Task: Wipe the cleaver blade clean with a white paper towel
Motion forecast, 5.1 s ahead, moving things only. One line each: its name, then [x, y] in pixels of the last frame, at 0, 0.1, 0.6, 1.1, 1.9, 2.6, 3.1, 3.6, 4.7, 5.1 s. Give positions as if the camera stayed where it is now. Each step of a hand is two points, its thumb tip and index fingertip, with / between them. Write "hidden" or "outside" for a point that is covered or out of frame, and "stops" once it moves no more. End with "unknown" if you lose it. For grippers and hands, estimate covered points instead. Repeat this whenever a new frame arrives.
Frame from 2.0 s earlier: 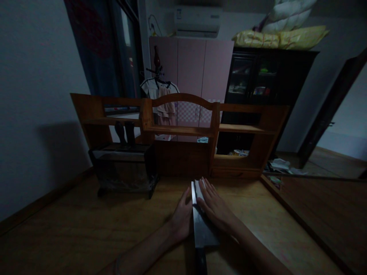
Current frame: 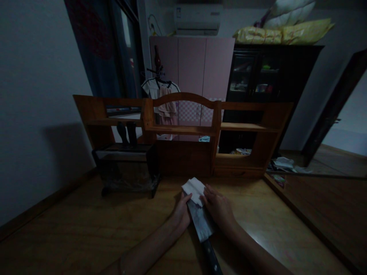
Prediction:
steel cleaver with black handle: [202, 224] [202, 224] [202, 225] [202, 225] [202, 226] [201, 227] [204, 223] hidden [206, 230] [203, 232]
white paper towel: [194, 191] [194, 191] [195, 190] [196, 190] [195, 189] [189, 194] [203, 182] [192, 190] [204, 189] [198, 194]
left hand: [194, 194]/[192, 188] [195, 195]/[192, 188] [197, 198]/[192, 189] [197, 197]/[193, 187] [196, 193]/[196, 187] [185, 188]/[196, 188] [188, 186]/[199, 186] unknown
right hand: [204, 197]/[201, 192] [204, 197]/[201, 192] [206, 196]/[203, 194] [204, 197]/[204, 198] [199, 204]/[195, 189] [196, 209]/[190, 194] [206, 194]/[205, 180] [196, 205]/[192, 189] [204, 200]/[199, 194] [198, 204]/[194, 199]

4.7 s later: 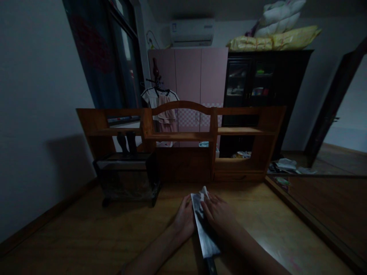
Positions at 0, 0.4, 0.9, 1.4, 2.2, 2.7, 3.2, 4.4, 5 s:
white paper towel: [204, 196] [198, 201] [193, 208] [199, 198] [194, 195] [193, 196] [191, 199] [194, 205] [203, 195]
right hand: [205, 207]/[200, 201] [198, 211]/[194, 206] [195, 216]/[190, 213] [202, 205]/[198, 197] [198, 207]/[194, 191] [197, 210]/[193, 193] [198, 209]/[190, 196] [199, 210]/[195, 207] [206, 202]/[201, 197]

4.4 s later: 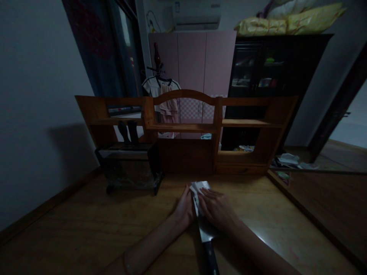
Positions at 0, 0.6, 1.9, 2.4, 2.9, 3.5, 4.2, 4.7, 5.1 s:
white paper towel: [196, 195] [204, 186] [193, 187] [201, 185] [194, 189] [202, 186] [207, 183] [207, 183] [204, 184]
right hand: [201, 200]/[196, 197] [207, 192]/[203, 187] [199, 203]/[195, 187] [200, 201]/[200, 184] [196, 206]/[193, 189] [203, 200]/[200, 189] [207, 197]/[203, 190] [206, 197]/[202, 187] [202, 199]/[202, 185]

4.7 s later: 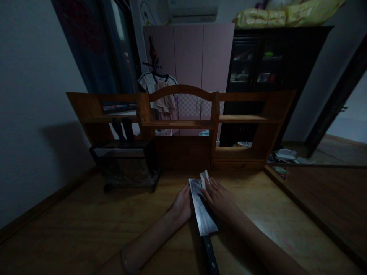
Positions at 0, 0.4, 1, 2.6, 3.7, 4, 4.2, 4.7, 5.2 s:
white paper towel: [204, 180] [201, 181] [194, 183] hidden [194, 183] [192, 185] [193, 183] [191, 184] [200, 178]
left hand: [193, 183]/[202, 182] [193, 186]/[199, 185] [193, 188]/[198, 185] [191, 184]/[199, 183] [195, 194]/[199, 187] [195, 194]/[197, 188] [195, 193]/[197, 188] [191, 186]/[199, 184] [188, 183]/[198, 184]
right hand: [204, 193]/[200, 183] [200, 195]/[200, 181] [196, 199]/[195, 182] unknown

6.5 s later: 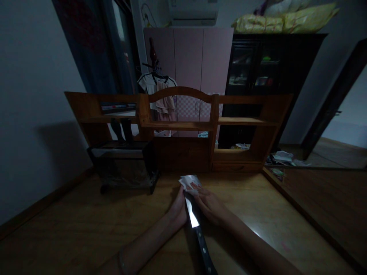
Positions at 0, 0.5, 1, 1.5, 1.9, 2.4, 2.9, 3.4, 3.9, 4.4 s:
white paper towel: [189, 186] [197, 178] [187, 190] [202, 180] [196, 180] [186, 194] [201, 182] [193, 185] [190, 196] [201, 179]
left hand: [188, 184]/[199, 186] [190, 182]/[204, 184] [188, 186]/[197, 190] [190, 183]/[202, 185] [190, 183]/[201, 184] [189, 189]/[194, 191] [190, 186]/[198, 188] [189, 186]/[197, 187] [190, 187]/[194, 192] [190, 186]/[197, 187]
right hand: [196, 197]/[186, 190] [201, 190]/[196, 181] [195, 201]/[184, 193] [205, 189]/[200, 186] [201, 190]/[195, 181] [194, 202]/[184, 193] [206, 190]/[199, 184] [197, 197]/[189, 188] [199, 199]/[199, 209] [206, 188]/[201, 182]

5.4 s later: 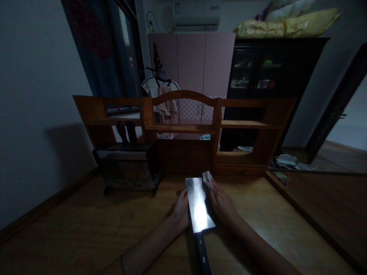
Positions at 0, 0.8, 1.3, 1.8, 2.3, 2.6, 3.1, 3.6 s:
steel cleaver with black handle: [200, 217] [198, 217] [198, 217] [199, 218] [200, 219] [202, 223] stops
white paper towel: [208, 180] [205, 183] [205, 183] [201, 188] [200, 183] [203, 181] [198, 180] [200, 180]
right hand: [210, 191]/[206, 180] [208, 191]/[202, 182] [208, 192]/[203, 181] [203, 199]/[199, 194] [203, 194]/[197, 183] [206, 191]/[201, 180] [202, 193]/[197, 180] [203, 191]/[198, 180]

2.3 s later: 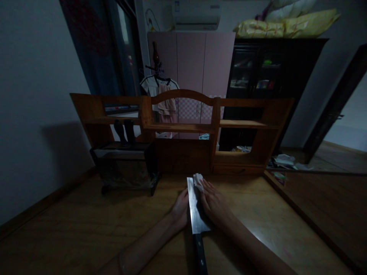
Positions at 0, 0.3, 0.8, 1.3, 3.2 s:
left hand: [194, 188]/[202, 188] [194, 186]/[209, 189] [192, 186]/[208, 192] [191, 185]/[208, 190] [185, 186]/[201, 188]
right hand: [201, 193]/[195, 182] [204, 191]/[199, 179] [200, 192]/[195, 180] [201, 190]/[196, 179] [203, 194]/[200, 198]

